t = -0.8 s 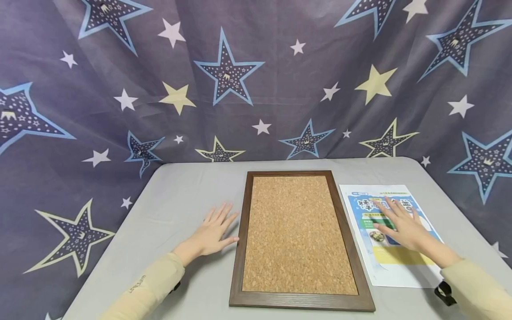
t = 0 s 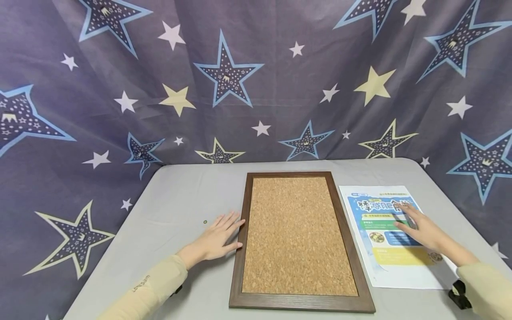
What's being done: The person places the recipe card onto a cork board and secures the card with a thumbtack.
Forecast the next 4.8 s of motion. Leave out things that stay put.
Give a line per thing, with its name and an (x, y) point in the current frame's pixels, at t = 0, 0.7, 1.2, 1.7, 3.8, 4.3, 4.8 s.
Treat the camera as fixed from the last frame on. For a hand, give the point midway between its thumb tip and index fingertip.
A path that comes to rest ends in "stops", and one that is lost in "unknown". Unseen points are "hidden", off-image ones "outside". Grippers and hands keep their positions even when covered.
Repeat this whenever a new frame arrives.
printed recipe sheet: (390, 231) (389, 231) (389, 231) (389, 231) hidden (371, 218) (353, 219)
right hand: (389, 212) (402, 220) stops

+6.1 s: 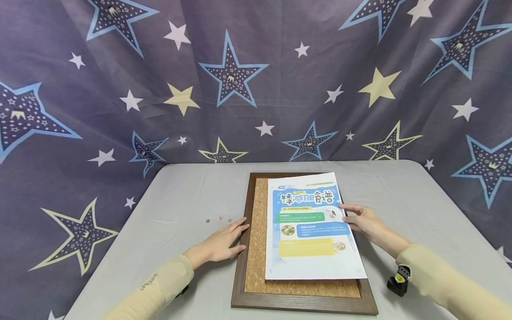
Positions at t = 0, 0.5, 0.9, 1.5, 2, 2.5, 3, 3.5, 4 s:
printed recipe sheet: (310, 224) (304, 226) (301, 227) stops
right hand: (335, 211) (330, 212) (327, 213) (325, 216) (324, 217) (324, 218) (324, 218) (325, 219) (321, 227)

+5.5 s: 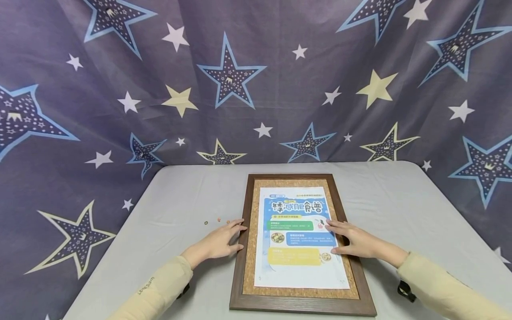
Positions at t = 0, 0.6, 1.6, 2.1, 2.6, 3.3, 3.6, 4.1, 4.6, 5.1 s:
pink thumbtack: (228, 221) hidden (229, 221) (229, 222) (229, 222) (229, 222) (229, 221) (237, 215) (250, 206) (269, 198)
left hand: (240, 235) (233, 227) (227, 222) (226, 222) (225, 222) (226, 221) (226, 220) (233, 212) (247, 204) (264, 197)

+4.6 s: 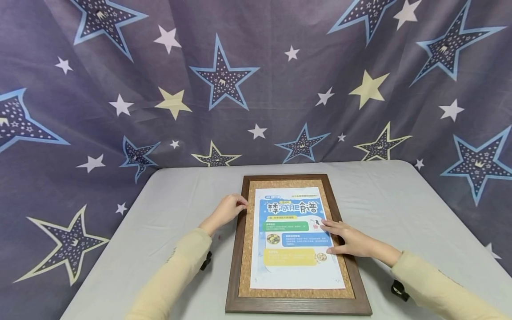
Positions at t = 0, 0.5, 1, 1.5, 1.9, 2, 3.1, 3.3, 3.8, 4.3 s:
pink thumbtack: (246, 207) (264, 199) (286, 195) (301, 193) (308, 192) (309, 193) (316, 194) stops
left hand: (242, 205) (259, 198) (281, 194) (296, 191) (304, 192) (305, 191) (312, 193) stops

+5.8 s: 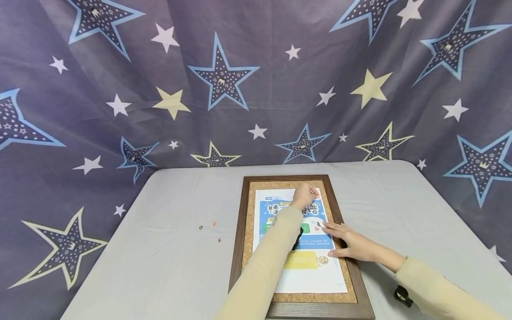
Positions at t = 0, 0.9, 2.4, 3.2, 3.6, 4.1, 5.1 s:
left hand: (313, 195) (303, 192) (275, 201) (235, 206) (224, 213) (214, 219) (210, 223)

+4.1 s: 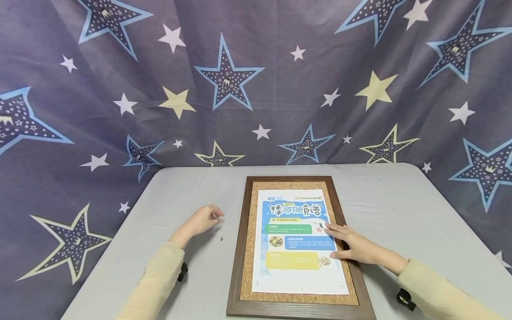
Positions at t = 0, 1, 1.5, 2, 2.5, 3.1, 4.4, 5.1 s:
orange thumbtack: hidden (216, 223) (217, 223) (217, 223) (223, 217) (235, 211) (255, 204) (261, 200)
left hand: (217, 218) (213, 222) (213, 222) (214, 223) (219, 216) (229, 209) (250, 201) (256, 200)

